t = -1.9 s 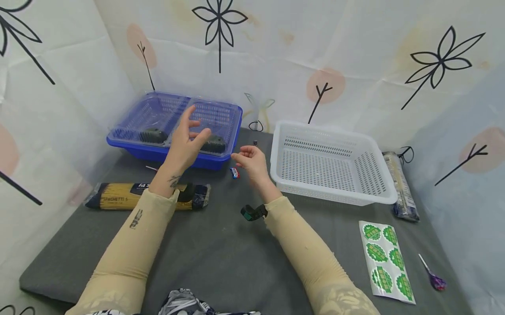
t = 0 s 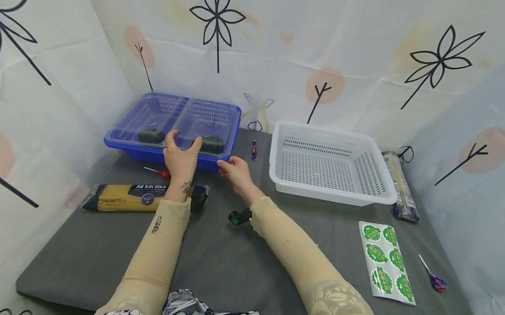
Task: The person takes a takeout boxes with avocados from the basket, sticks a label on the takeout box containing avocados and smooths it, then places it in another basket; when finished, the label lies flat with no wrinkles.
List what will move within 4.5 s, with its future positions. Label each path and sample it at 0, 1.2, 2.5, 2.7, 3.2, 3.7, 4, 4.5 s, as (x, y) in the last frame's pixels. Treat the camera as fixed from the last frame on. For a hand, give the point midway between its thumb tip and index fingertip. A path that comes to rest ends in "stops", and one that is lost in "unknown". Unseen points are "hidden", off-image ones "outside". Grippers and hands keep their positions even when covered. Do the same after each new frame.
clear takeout box with avocado: (205, 126) (204, 124) (214, 140) (217, 149) (218, 168) (217, 176) (218, 194) (235, 225)
left hand: (184, 132) (185, 127) (179, 158) (182, 170) (185, 193) (155, 200) (168, 189) (203, 219)
right hand: (215, 162) (216, 163) (251, 148) (253, 149) (244, 166) (247, 173) (248, 189) (263, 219)

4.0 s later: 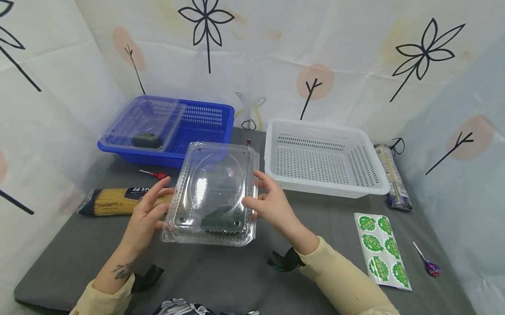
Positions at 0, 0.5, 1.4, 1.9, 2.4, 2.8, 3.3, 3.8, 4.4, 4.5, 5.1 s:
clear takeout box with avocado: (214, 192) (233, 223) (256, 227) stops
sheet of green labels: (381, 249) (381, 249) (381, 249) (381, 249) (381, 249) (381, 249) (381, 249) (381, 247) (362, 231) (343, 224) (285, 219)
round green label: (367, 223) (367, 223) (367, 223) (367, 223) (367, 223) (367, 223) (367, 223) (367, 223) (355, 204) (334, 202) (274, 197)
left hand: (164, 190) (200, 219) (225, 222) (226, 221) (227, 221) (229, 219) (225, 216) (216, 211) (212, 197) (226, 198) (269, 216)
right hand: (243, 186) (260, 215) (281, 220) (282, 219) (282, 218) (284, 217) (332, 211) (381, 239) (356, 219) (336, 215) (277, 208)

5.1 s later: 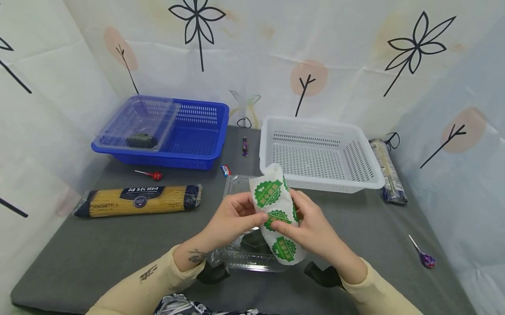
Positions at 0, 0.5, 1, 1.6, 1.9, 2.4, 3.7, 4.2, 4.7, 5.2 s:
sheet of green labels: (277, 215) (271, 215) (238, 207) (177, 225) (165, 251) stops
round green label: (267, 193) (270, 185) (280, 184) (287, 183) (287, 185) (279, 186) (259, 195) (261, 208) (259, 211) (258, 211)
left hand: (263, 213) (265, 203) (226, 203) (153, 209) (158, 225) (164, 199) (248, 199) (253, 213) (252, 222) (252, 226)
right hand: (271, 205) (262, 198) (279, 191) (286, 190) (285, 191) (281, 193) (268, 204) (266, 218) (261, 223) (260, 224)

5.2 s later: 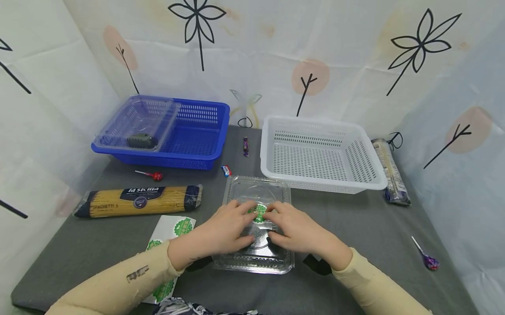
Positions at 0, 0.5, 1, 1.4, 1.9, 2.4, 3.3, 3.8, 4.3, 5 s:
clear takeout box with avocado: (256, 224) (256, 224) (256, 224) (256, 224) (256, 224) (256, 224) (256, 224) (254, 223) (241, 221) (237, 227)
round green label: (259, 213) (259, 213) (259, 214) (259, 213) (259, 213) (259, 213) (259, 213) (258, 213) (246, 210) (246, 210)
left hand: (253, 228) (250, 230) (247, 230) (246, 230) (237, 227) (226, 217) (227, 226) (224, 226) (209, 222) (201, 210)
right hand: (261, 226) (262, 228) (264, 227) (266, 228) (312, 201) (343, 201) (387, 180) (377, 176) stops

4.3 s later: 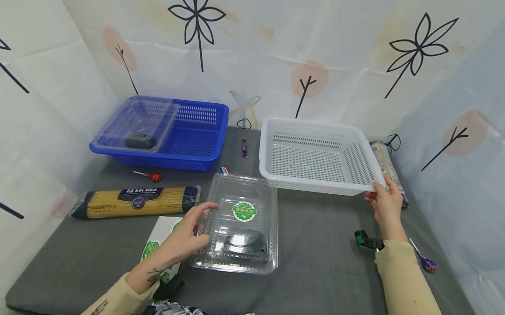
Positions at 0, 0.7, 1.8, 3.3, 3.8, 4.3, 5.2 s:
clear takeout box with avocado: (239, 222) (236, 228) (268, 200) (342, 149) (344, 153) stops
round green label: (245, 211) (244, 211) (281, 180) (342, 132) (345, 138) (343, 145) (341, 148)
left hand: (207, 223) (199, 211) (233, 174) (320, 134) (326, 141) (326, 148) (330, 150)

